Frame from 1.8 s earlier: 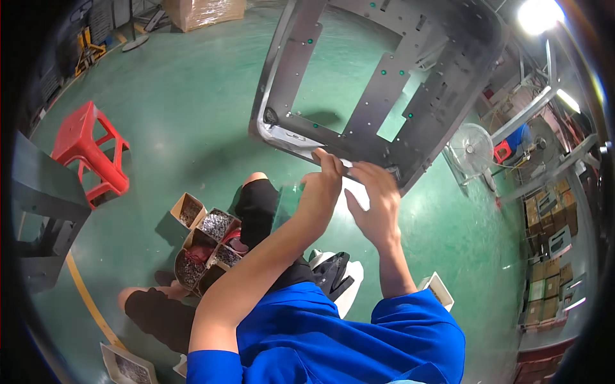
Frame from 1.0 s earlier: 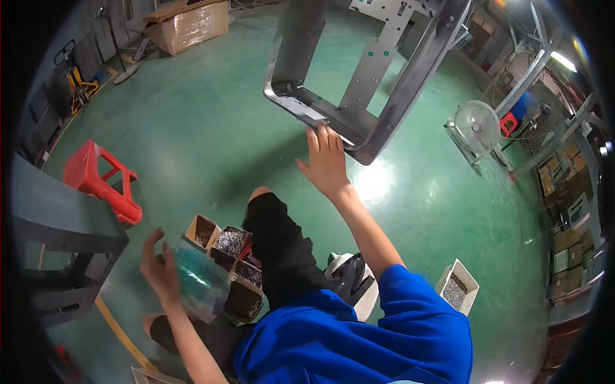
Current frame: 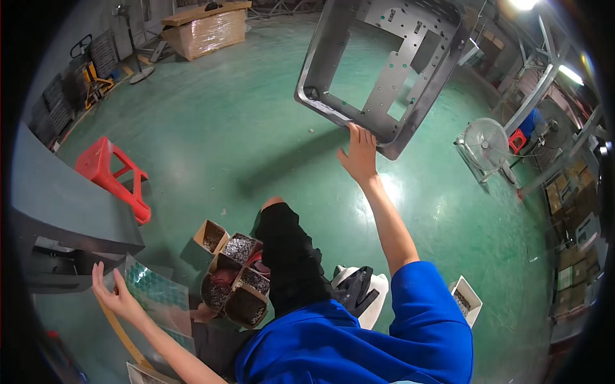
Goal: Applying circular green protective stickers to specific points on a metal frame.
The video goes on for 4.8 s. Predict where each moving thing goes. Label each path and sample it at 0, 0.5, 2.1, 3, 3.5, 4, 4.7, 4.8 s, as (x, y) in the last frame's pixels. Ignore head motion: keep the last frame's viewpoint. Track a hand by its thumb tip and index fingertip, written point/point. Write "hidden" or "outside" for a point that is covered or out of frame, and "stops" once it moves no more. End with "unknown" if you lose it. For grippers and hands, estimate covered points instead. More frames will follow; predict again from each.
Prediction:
gray metal frame: (384, 67) (375, 76) (362, 122) (371, 95) (371, 95) hidden hidden hidden
gray metal frame: (67, 216) (82, 183) (131, 178) (133, 144) (61, 281) (64, 280) (98, 265) (104, 267)
clear sheet of green dot stickers: (159, 298) (171, 275) (248, 327) (234, 257) outside outside (112, 350) (113, 354)
left hand: (111, 271)/(95, 264) (123, 240)/(102, 225) (226, 269)/(199, 244) (241, 195)/(202, 183) (167, 369)/(143, 347) (102, 346)/(96, 324) (78, 279)/(98, 266) (75, 281)/(97, 267)
right hand: (341, 148)/(351, 125) (359, 149)/(367, 130) (360, 122)/(363, 102) (334, 129)/(337, 116) (210, 277)/(193, 278) (209, 374)/(176, 345) (189, 362)/(159, 322) (189, 367)/(159, 323)

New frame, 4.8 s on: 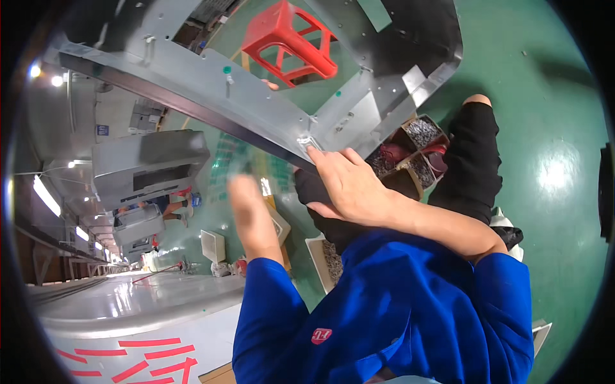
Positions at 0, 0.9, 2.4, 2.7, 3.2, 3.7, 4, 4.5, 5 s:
gray metal frame: (269, 67) (308, 45) (288, 47) stops
gray metal frame: (149, 171) (149, 171) (149, 171) (153, 184) (150, 199) (166, 196) (172, 189) (176, 179) (170, 180)
clear sheet of green dot stickers: (240, 168) (276, 158) (281, 161) (250, 123) (240, 207) (223, 259) (226, 255) (223, 249) (223, 250)
left hand: (230, 95)/(263, 84) (271, 98)/(280, 83) (249, 144)/(232, 145) (214, 115)/(203, 132) (205, 181)/(204, 181) (186, 240)/(190, 230) (190, 245)/(194, 234) (188, 236)/(194, 224) (184, 236)/(190, 223)
right hand: (315, 205)/(311, 148) (364, 172)/(368, 124) (545, 106)/(537, 96) (493, 95)/(492, 87) (462, 120)/(461, 111) (459, 123)/(460, 117) (460, 124)/(461, 118) (469, 112)/(469, 104) (480, 116)/(484, 105)

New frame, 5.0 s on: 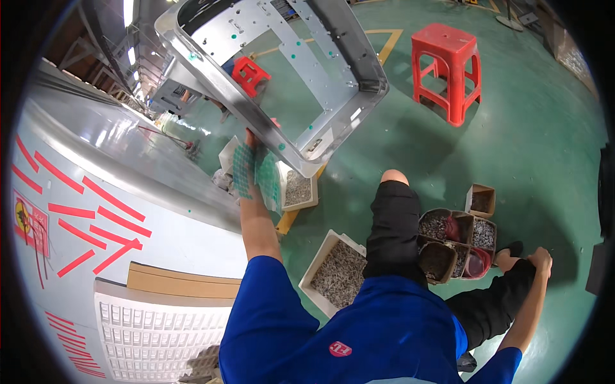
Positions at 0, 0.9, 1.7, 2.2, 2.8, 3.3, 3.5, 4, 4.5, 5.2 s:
gray metal frame: (274, 77) (307, 74) (447, 34) stops
clear sheet of green dot stickers: (256, 178) (286, 169) (397, 185) (398, 218) (398, 232) (398, 232) (397, 232) (395, 231) (389, 230) (396, 233)
left hand: (233, 135)/(247, 128) (278, 112)/(297, 106) (427, 123)/(421, 110) (426, 183)/(417, 190) (424, 195)/(415, 200) (421, 197)/(414, 200) (421, 198)/(413, 202) (421, 198)/(413, 200) (421, 198)/(414, 199) (427, 200)/(419, 203)
right hand: (530, 261)/(538, 256) (534, 261)/(541, 261) (535, 253)/(542, 253) stops

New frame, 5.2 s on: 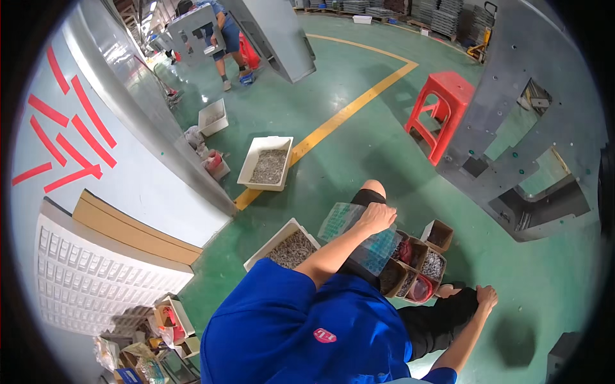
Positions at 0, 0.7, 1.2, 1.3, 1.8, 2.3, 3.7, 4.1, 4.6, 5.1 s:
gray metal frame: (274, 38) (274, 38) (274, 38) (274, 38) (274, 38) (274, 38) (274, 38) (274, 38) (274, 38) (348, 71)
clear sheet of green dot stickers: (358, 237) (359, 237) (358, 235) (357, 234) (360, 235) (360, 234) (354, 223) (354, 219) (353, 174) (377, 178)
left hand: (396, 215)/(387, 216) (393, 214)/(386, 214) (388, 212)/(380, 212) (388, 211)/(380, 211) (391, 211)/(382, 211) (393, 212)/(385, 213) (379, 199)/(374, 198) (375, 190)/(372, 190) (353, 135)/(345, 121) (393, 134)/(393, 124)
right hand: (479, 287)/(485, 291) (479, 287)/(486, 289) (475, 286)/(480, 291) (475, 287)/(481, 291) (475, 285)/(481, 290) (478, 287)/(483, 291) (471, 279)/(471, 282) (472, 280)/(474, 283) (476, 283)/(481, 287) (477, 284)/(484, 287)

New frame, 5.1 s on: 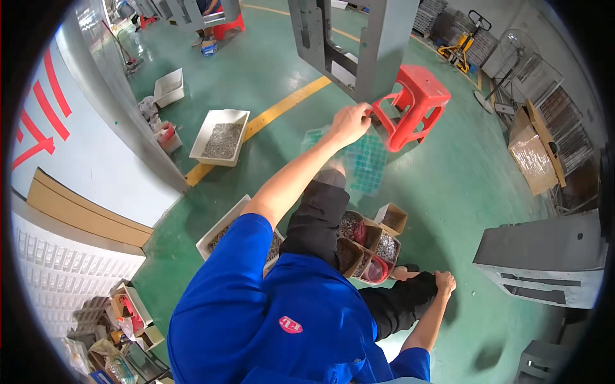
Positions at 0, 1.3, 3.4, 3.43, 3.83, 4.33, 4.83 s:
gray metal frame: (351, 43) (365, 76) (434, 108) (434, 108) (434, 108) (434, 108) (458, 137)
clear sheet of green dot stickers: (346, 161) (348, 175) (376, 199) (375, 198) (382, 209) (323, 133) (358, 136)
left hand: (368, 118)/(369, 108) (397, 131)/(384, 137) (411, 203)/(419, 199) (411, 202)/(419, 199) (411, 199)/(413, 193) (362, 118)/(371, 88) (391, 130)/(406, 109)
right hand: (436, 273)/(443, 276) (404, 234)/(415, 217) (422, 209)/(433, 203) (422, 209)/(433, 204) (423, 204)/(430, 201) (428, 200)/(425, 201) (432, 199)/(433, 199)

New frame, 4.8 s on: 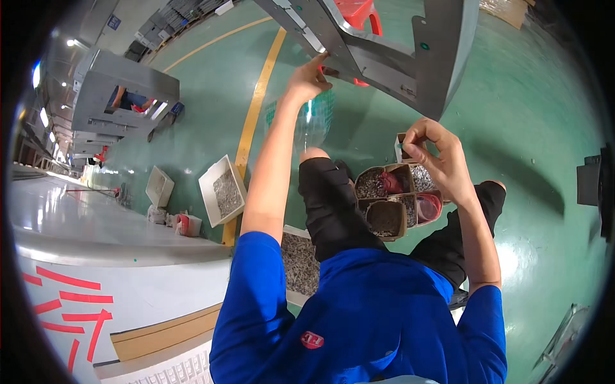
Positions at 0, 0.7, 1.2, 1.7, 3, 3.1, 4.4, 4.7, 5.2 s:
gray metal frame: (380, 48) (392, 89) (412, 129) (424, 134) (498, 138) (501, 138) (565, 167) (487, 31) (569, 116)
clear sheet of green dot stickers: (303, 120) (339, 198) (356, 253) (376, 256) (397, 253) (397, 253) (398, 226) (401, 223) (398, 195)
round green sticker: (404, 146) (446, 123) (476, 150) (476, 129) (516, 132) (515, 129) (528, 127) (528, 127) hidden
left hand: (328, 87)/(325, 54) (366, 179)/(373, 145) (374, 226)/(381, 185) (381, 227)/(383, 186) (408, 216)/(414, 172) (409, 214)/(414, 170) (414, 194)/(426, 151) (423, 203)/(443, 168) (424, 156)/(431, 122)
right hand: (406, 147)/(410, 144) (439, 127)/(450, 122) (467, 155)/(470, 145) (464, 131)/(465, 124) (503, 130)/(510, 126) (503, 127)/(510, 124) (512, 117)/(529, 92) (553, 121)/(536, 92) unknown

